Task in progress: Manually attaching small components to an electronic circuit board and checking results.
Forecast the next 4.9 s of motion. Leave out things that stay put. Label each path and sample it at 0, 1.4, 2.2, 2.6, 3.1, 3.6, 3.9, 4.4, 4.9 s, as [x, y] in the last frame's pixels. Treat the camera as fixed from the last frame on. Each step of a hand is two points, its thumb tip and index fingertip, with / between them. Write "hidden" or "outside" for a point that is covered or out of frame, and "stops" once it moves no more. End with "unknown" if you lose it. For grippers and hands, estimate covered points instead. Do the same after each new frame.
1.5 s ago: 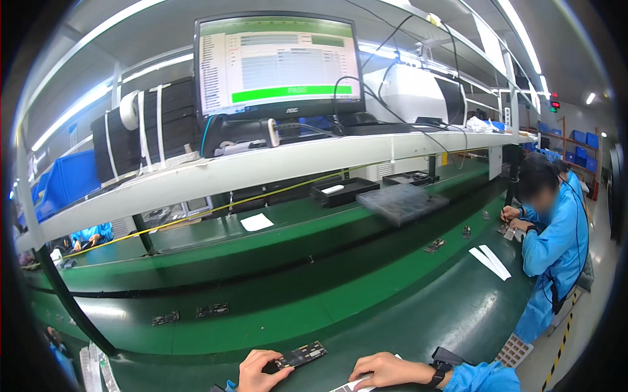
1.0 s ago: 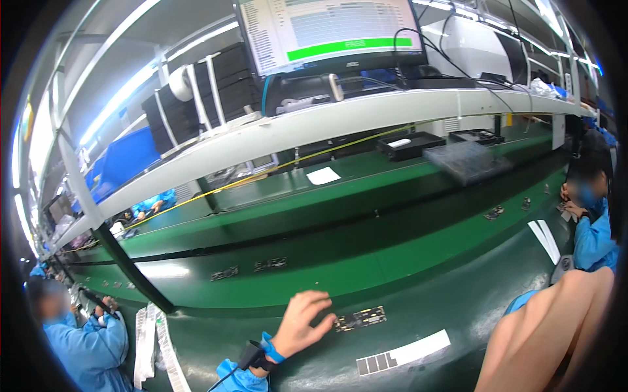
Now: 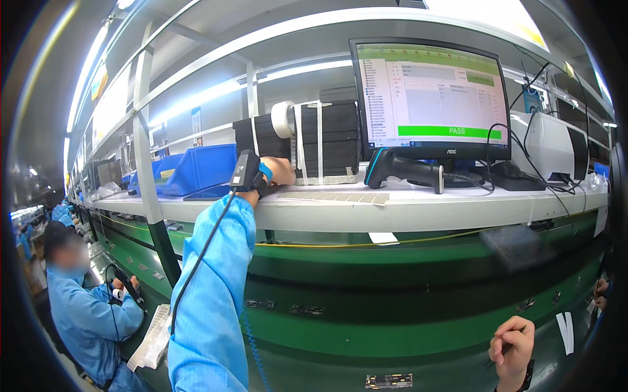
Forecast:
black tweezers: hidden hidden [478, 344] [478, 343] [476, 354] [506, 344] outside outside outside
white label roll with hanging strip: [286, 142] [287, 143] [288, 143] [294, 148] [297, 149] hidden hidden hidden hidden
left hand: [290, 182]/[285, 182] [292, 171]/[289, 168] [276, 167]/[279, 158] [303, 199]/[310, 179] [288, 190]/[287, 172] [224, 241]/[228, 222] outside outside outside
right hand: [510, 331]/[504, 334] [493, 332]/[484, 333] [473, 337]/[465, 341] [472, 338]/[463, 341] [471, 343]/[461, 344] [524, 321]/[497, 321] [466, 374]/outside outside outside

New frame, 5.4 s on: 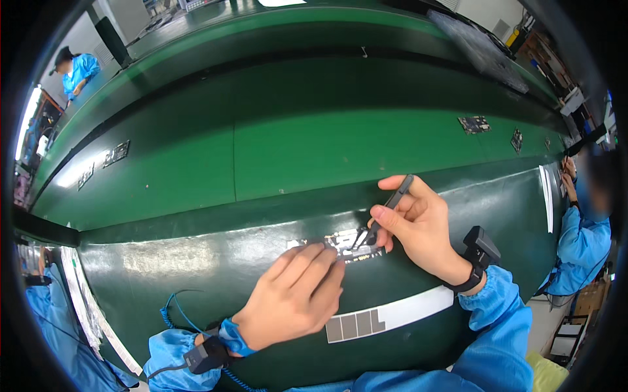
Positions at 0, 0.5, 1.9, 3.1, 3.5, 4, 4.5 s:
black circuit board: [339, 247] [335, 250] [335, 233] [349, 249] [375, 280] [383, 280] [395, 282]
black tweezers: [385, 211] [381, 218] [426, 216] [434, 240] [395, 231] [404, 235] [409, 234]
left hand: [329, 293]/[341, 266] [327, 295]/[341, 268] outside [320, 286]/[332, 259] [347, 318]/[371, 285] [351, 319]/[380, 287] [359, 313]/[377, 277]
right hand: [376, 211]/[380, 187] [368, 220]/[379, 197] [418, 213]/[418, 207] [416, 251]/[431, 225] [377, 240]/[391, 212] [385, 242]/[403, 220] [388, 245]/[407, 224]

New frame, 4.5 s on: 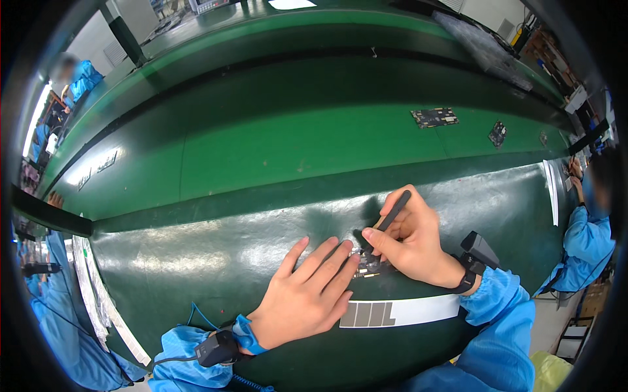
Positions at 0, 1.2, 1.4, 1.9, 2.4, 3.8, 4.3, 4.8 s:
black circuit board: [367, 262] [359, 88] stops
black circuit board: [435, 118] [435, 118] [435, 118] [435, 118] [435, 118] [420, 116] [416, 146] [425, 237]
black tweezers: [387, 221] [435, 288] [423, 247] [414, 232] [420, 233] [479, 219] [484, 213] [484, 258]
white backing strip with gray stickers: [400, 312] [388, 310] [417, 309] stops
left hand: [342, 296]/[358, 262] [363, 349]/[392, 329] [359, 332]/[384, 314] [353, 298]/[373, 272] [362, 297]/[383, 270] [397, 140]/[390, 105] [402, 163]/[396, 126] [401, 251]/[411, 220]
right hand: [366, 231]/[384, 213] [417, 301]/[433, 280] [407, 262]/[422, 233] [398, 249]/[407, 209] [407, 250]/[414, 213] [472, 220]/[479, 208] [480, 210]/[486, 197] [472, 267]/[481, 245]

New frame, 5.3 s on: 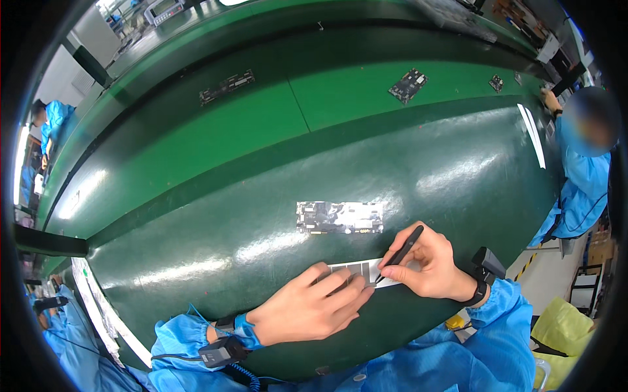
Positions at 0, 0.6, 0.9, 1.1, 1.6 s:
black tweezers: [399, 254] [395, 190] [394, 181] [397, 181] [413, 177]
white backing strip with gray stickers: [378, 272] [400, 266] stops
left hand: [348, 313]/[369, 291] [351, 287]/[366, 259] [344, 263]/[356, 227] [348, 264]/[361, 228] [365, 259]/[381, 216]
right hand: [384, 269]/[392, 247] [380, 205]/[389, 177] [379, 193]/[388, 166] [382, 193]/[391, 167] [400, 189]/[412, 164]

